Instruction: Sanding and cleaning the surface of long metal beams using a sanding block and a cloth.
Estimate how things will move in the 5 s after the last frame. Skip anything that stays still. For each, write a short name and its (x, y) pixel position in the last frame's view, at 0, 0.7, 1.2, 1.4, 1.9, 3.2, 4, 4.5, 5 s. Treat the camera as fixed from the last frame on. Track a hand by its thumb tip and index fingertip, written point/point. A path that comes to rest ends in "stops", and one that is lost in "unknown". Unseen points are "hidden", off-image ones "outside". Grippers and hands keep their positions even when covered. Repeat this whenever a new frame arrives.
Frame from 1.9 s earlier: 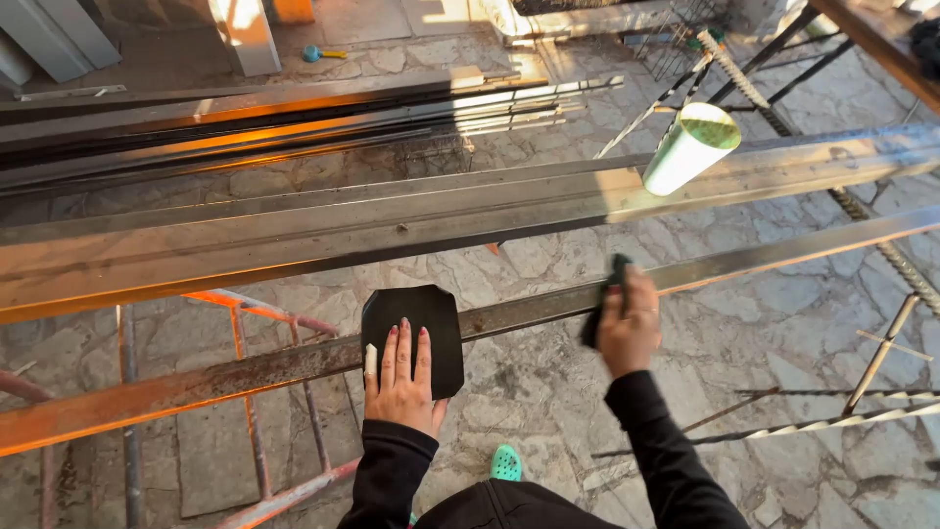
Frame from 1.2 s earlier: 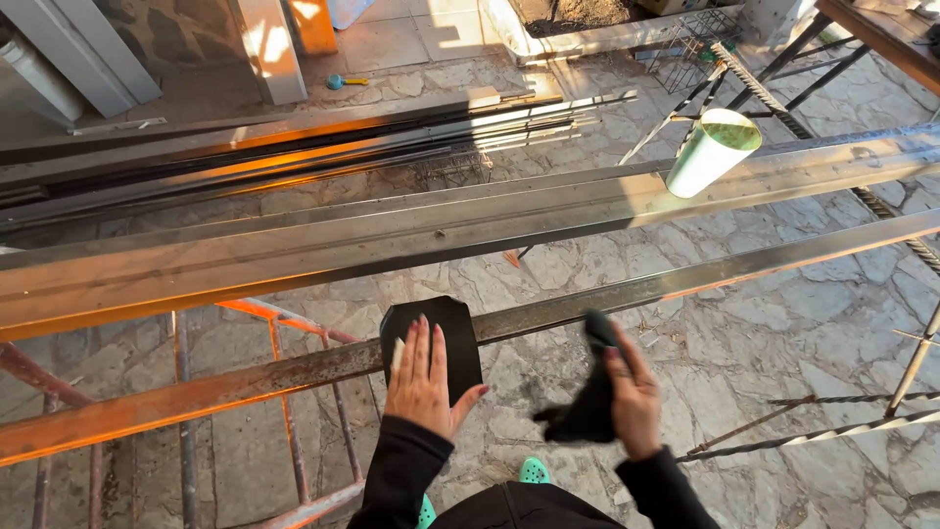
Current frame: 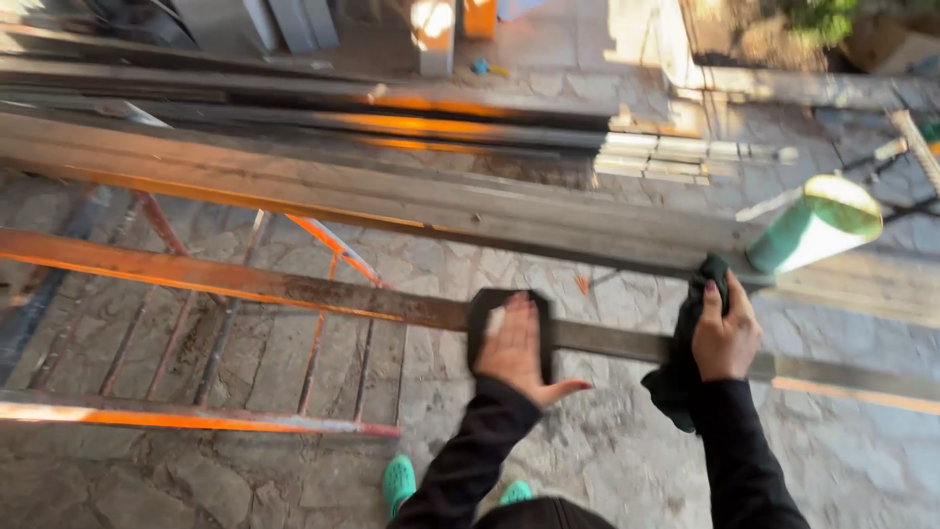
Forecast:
black sandpaper pad: (510, 336) (460, 315) (461, 322) (361, 277) (418, 303) (374, 315) (384, 295) (498, 323) (472, 331)
dark cloth: (687, 348) (686, 340) (691, 333) (694, 326) (703, 295) (685, 338) stops
left hand: (585, 392)/(532, 306) (540, 351)/(475, 281) (541, 367)/(475, 288) (440, 286)/(364, 245) (499, 328)/(430, 270) (457, 332)/(379, 285) (464, 292)/(386, 261) (583, 372)/(512, 290) (554, 376)/(487, 299)

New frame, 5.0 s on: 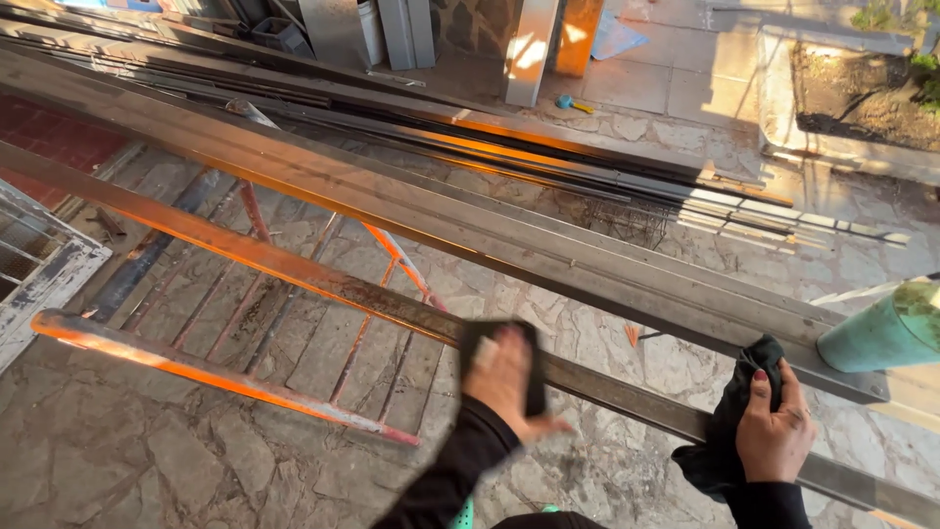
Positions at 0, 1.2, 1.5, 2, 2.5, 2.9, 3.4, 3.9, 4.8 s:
black sandpaper pad: (502, 367) (450, 325) (519, 381) (429, 323) (483, 334) (486, 338) (528, 384) (430, 338) (526, 366)
left hand: (576, 432)/(523, 338) (521, 359)/(455, 297) (587, 440)/(536, 348) (500, 355)/(429, 294) (559, 376)/(489, 306) (558, 378)/(493, 310) (594, 448)/(546, 351) (494, 372)/(432, 308) (599, 411)/(540, 337)

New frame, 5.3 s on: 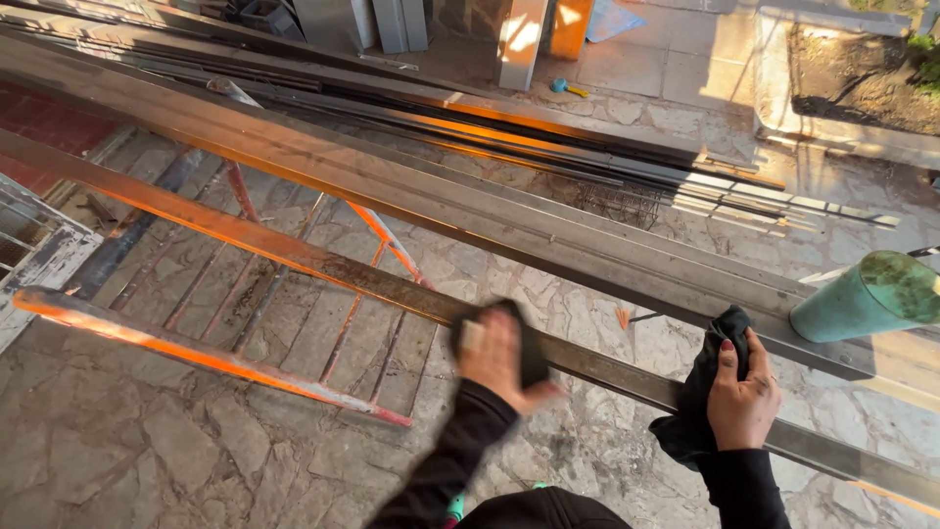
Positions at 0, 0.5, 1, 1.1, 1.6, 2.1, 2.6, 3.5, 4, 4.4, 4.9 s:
black sandpaper pad: (498, 345) (411, 298) (518, 321) (557, 380) (531, 331) (583, 356) (537, 360) (537, 335) (511, 357) (489, 342) (489, 302)
left hand: (566, 394)/(509, 318) (479, 320)/(406, 271) (585, 367)/(526, 292) (618, 459)/(578, 350) (594, 387)/(541, 303) (645, 426)/(603, 331) (589, 432)/(556, 336) (595, 393)/(548, 307) (562, 417)/(527, 326) (543, 396)/(498, 308) (544, 333)/(491, 271)

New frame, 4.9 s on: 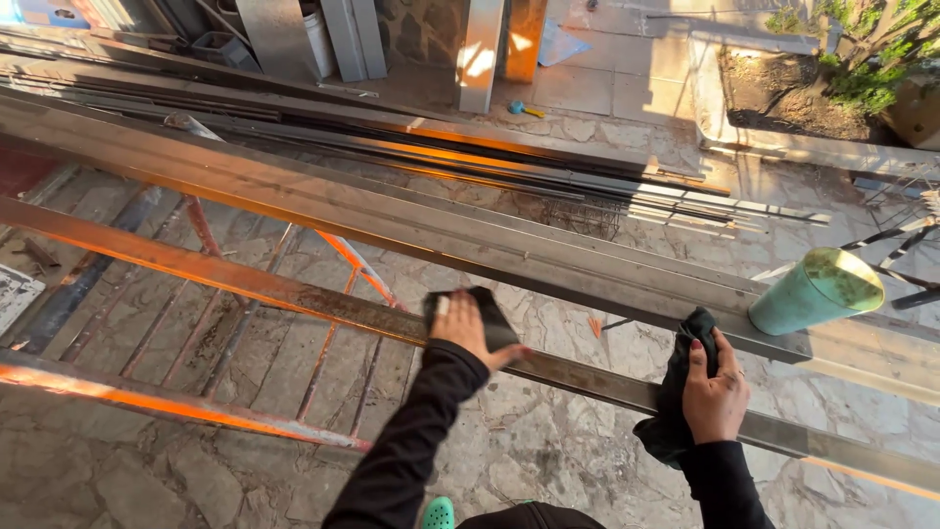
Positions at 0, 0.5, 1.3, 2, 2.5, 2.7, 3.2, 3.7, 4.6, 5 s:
black sandpaper pad: (470, 325) (511, 358) (494, 373) (532, 390) (466, 364) (538, 373) (527, 393) (418, 335) (389, 326) (404, 344)
left hand: (526, 351)/(469, 294) (568, 413)/(515, 327) (547, 436)/(504, 343) (585, 461)/(542, 357) (516, 412)/(466, 333) (594, 442)/(537, 333) (578, 457)/(537, 360) (472, 371)/(411, 306) (446, 366)/(381, 298) (456, 398)/(410, 317)

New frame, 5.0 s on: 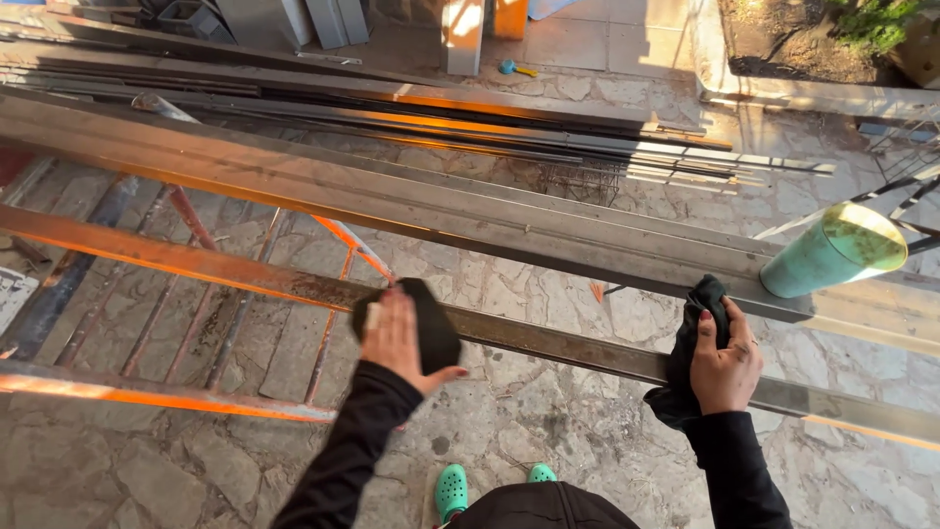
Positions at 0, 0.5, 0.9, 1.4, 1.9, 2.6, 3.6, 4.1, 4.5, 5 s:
black sandpaper pad: (407, 326) (453, 305) (504, 313) (572, 375) (528, 329) (493, 330) (552, 375) (491, 331) (489, 318) (538, 316)
left hand: (463, 377)/(411, 298) (513, 340)/(452, 275) (558, 351)/(502, 285) (625, 441)/(586, 335) (588, 375)/(527, 293) (553, 374)/(492, 294) (606, 434)/(562, 337) (543, 363)/(483, 290) (544, 342)/(482, 275) (586, 340)/(538, 276)

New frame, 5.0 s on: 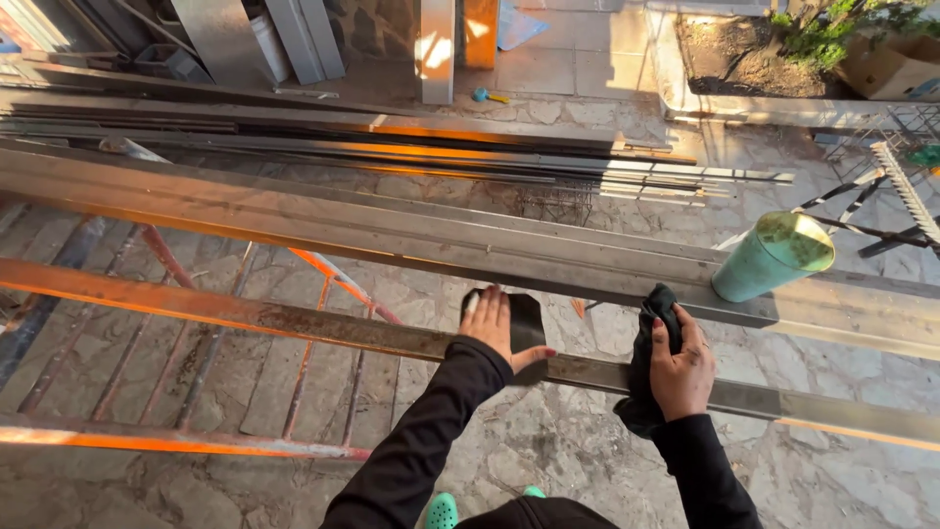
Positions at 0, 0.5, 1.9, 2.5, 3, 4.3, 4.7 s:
black sandpaper pad: (504, 335) (485, 357) (564, 391) (549, 382) (474, 359) (521, 387) (520, 392)
left hand: (550, 355)/(503, 296) (542, 423)/(498, 330) (620, 477)/(588, 367) (611, 461)/(562, 352) (539, 415)/(481, 331) (585, 465)/(542, 362) (581, 462)/(542, 363)

